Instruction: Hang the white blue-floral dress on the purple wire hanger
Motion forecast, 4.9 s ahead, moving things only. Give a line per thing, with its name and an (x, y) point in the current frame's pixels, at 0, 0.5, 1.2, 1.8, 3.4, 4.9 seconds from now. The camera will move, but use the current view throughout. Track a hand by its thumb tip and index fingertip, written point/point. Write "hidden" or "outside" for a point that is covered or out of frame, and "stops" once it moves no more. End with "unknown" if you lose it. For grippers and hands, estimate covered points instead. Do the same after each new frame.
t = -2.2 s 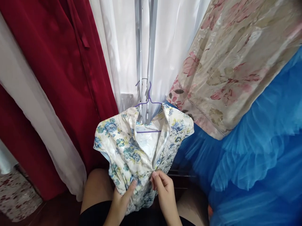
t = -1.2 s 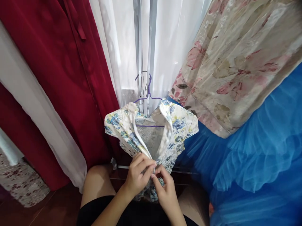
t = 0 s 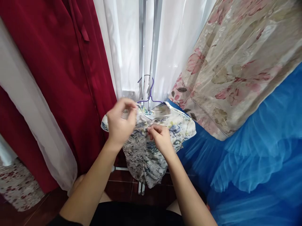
white blue-floral dress: (145, 144) (148, 146) (152, 186) (159, 182) (145, 151) hidden
left hand: (135, 107)/(135, 107) (115, 129)/(108, 129) (167, 161)/(167, 159) (118, 155)/(116, 155) (130, 110)/(128, 113) unknown
right hand: (148, 129)/(149, 137) (146, 145)/(145, 153) (162, 172)/(157, 176) (183, 166)/(180, 156) (192, 115)/(180, 119) unknown

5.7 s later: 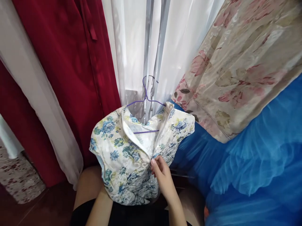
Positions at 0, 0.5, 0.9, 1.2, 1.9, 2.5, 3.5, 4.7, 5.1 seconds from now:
white blue-floral dress: (138, 157) (134, 156) (142, 154) (146, 148) (146, 147) (147, 145) (150, 150) (142, 149) (140, 141)
right hand: (153, 160)/(153, 166) (146, 166)/(148, 175) (150, 169)/(153, 179) (152, 172)/(154, 182) (150, 174)/(152, 180) (150, 171)/(155, 179) (156, 177)/(162, 187) (147, 117)/(144, 127) (140, 135)/(143, 146)

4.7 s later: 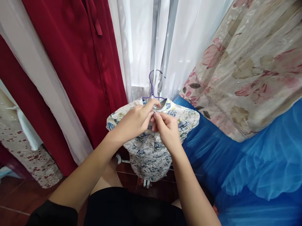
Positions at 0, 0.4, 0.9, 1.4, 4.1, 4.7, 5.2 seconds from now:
white blue-floral dress: (150, 144) (147, 137) (152, 151) (158, 176) (152, 149) stops
purple wire hanger: (152, 97) (152, 97) (152, 97) (152, 97) (178, 88) (162, 97) (162, 97)
left hand: (152, 113)/(162, 106) (113, 90)/(110, 83) (137, 130)/(135, 129) (168, 153)/(170, 147) unknown
right hand: (155, 112)/(151, 122) (147, 131)/(150, 142) (150, 150)/(153, 158) (172, 146)/(169, 149) (209, 120)/(205, 122) (199, 154)/(199, 154) (151, 164)/(151, 173)

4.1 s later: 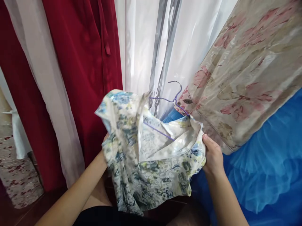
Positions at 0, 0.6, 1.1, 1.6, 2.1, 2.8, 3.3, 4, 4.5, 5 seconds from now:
white blue-floral dress: (149, 160) (148, 161) (147, 162) (147, 163) (156, 154) (154, 154) (153, 147) (167, 163) (160, 198) (151, 172)
purple wire hanger: (174, 104) (159, 111) stops
right hand: (200, 134)/(198, 136) (193, 166)/(193, 166) (147, 176)/(147, 186) (157, 175)/(155, 186) (156, 166)/(153, 175) (164, 125)/(158, 128) (157, 138)/(155, 144) (183, 170)/(180, 167) (168, 182)/(162, 178) (173, 151)/(174, 148)

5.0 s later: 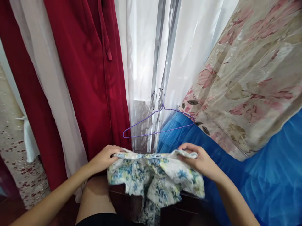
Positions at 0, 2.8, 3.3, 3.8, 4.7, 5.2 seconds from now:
white blue-floral dress: (155, 179) hidden hidden (147, 161) (142, 166) (146, 158)
purple wire hanger: (162, 113) hidden hidden (153, 113) stops

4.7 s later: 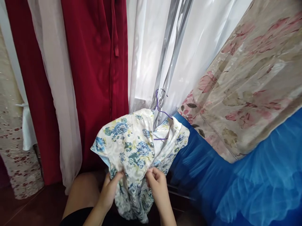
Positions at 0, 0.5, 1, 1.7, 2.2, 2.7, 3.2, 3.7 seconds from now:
white blue-floral dress: (139, 160) (143, 153) (143, 156) (141, 154) (134, 146) (166, 178) (160, 208) (170, 199)
left hand: (122, 168)/(121, 164) (146, 181)/(147, 180) (140, 182)/(138, 187) (151, 128)/(152, 129) (101, 101)/(100, 103) (160, 170)/(161, 172) (149, 217)/(150, 209) (133, 195)/(125, 200)
right hand: (146, 169)/(148, 181) (145, 178)/(145, 192) (156, 116)/(154, 124) (155, 129)/(155, 138) (140, 148)/(143, 157) (144, 197)/(148, 179) (169, 199)/(165, 194) (202, 174)/(208, 173)

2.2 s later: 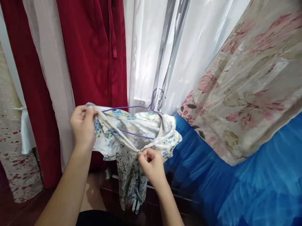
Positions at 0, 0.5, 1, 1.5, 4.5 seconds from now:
white blue-floral dress: (133, 149) (167, 181) (160, 213) (171, 203) (144, 185)
purple wire hanger: (150, 110) (150, 110) (150, 110) (150, 110) (172, 139)
left hand: (99, 104)/(98, 106) (160, 174)/(161, 175) (150, 222)/(151, 213) (133, 200)/(125, 204) unknown
right hand: (139, 151)/(142, 160) (144, 201)/(148, 183) (170, 204)/(165, 198) (204, 178)/(210, 176) (190, 220)/(177, 204)

